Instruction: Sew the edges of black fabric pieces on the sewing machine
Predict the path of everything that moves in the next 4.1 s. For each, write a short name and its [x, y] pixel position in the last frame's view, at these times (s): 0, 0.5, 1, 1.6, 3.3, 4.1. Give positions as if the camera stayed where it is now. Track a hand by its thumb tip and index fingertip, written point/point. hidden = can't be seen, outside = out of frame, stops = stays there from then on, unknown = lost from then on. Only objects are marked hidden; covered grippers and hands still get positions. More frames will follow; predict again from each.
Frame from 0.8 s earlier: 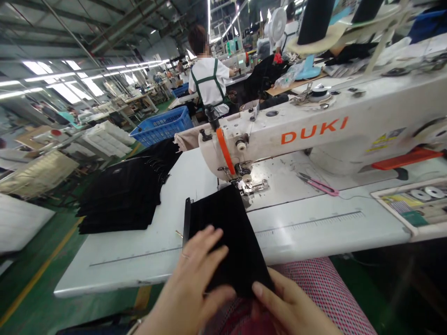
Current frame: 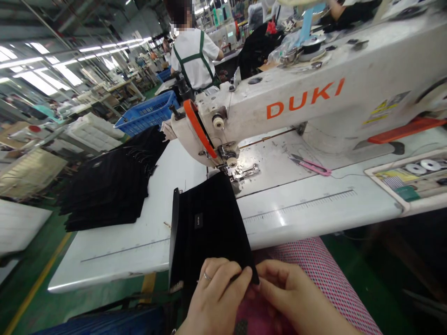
black fabric piece with zipper: [210, 231] [210, 230] [211, 231] [210, 230] [202, 194] [200, 176]
left hand: [240, 284]/[253, 271] [244, 281]/[253, 274] [241, 285]/[251, 278] [238, 283]/[248, 277] [233, 232]/[237, 232] [225, 193]/[229, 194]
right hand: [248, 281]/[252, 291] [248, 291]/[253, 297] [249, 290]/[260, 299] [250, 289]/[259, 299] [245, 221]/[235, 226] [241, 194]/[237, 198]

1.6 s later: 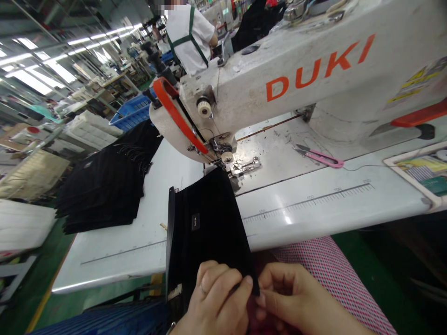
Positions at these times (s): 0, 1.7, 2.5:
black fabric piece with zipper: [207, 232] [199, 193] [196, 172]
left hand: [238, 289]/[250, 282] [232, 234]/[237, 233] [223, 191]/[227, 191]
right hand: [252, 298]/[262, 306] [244, 222]/[234, 227] [240, 191]/[236, 196]

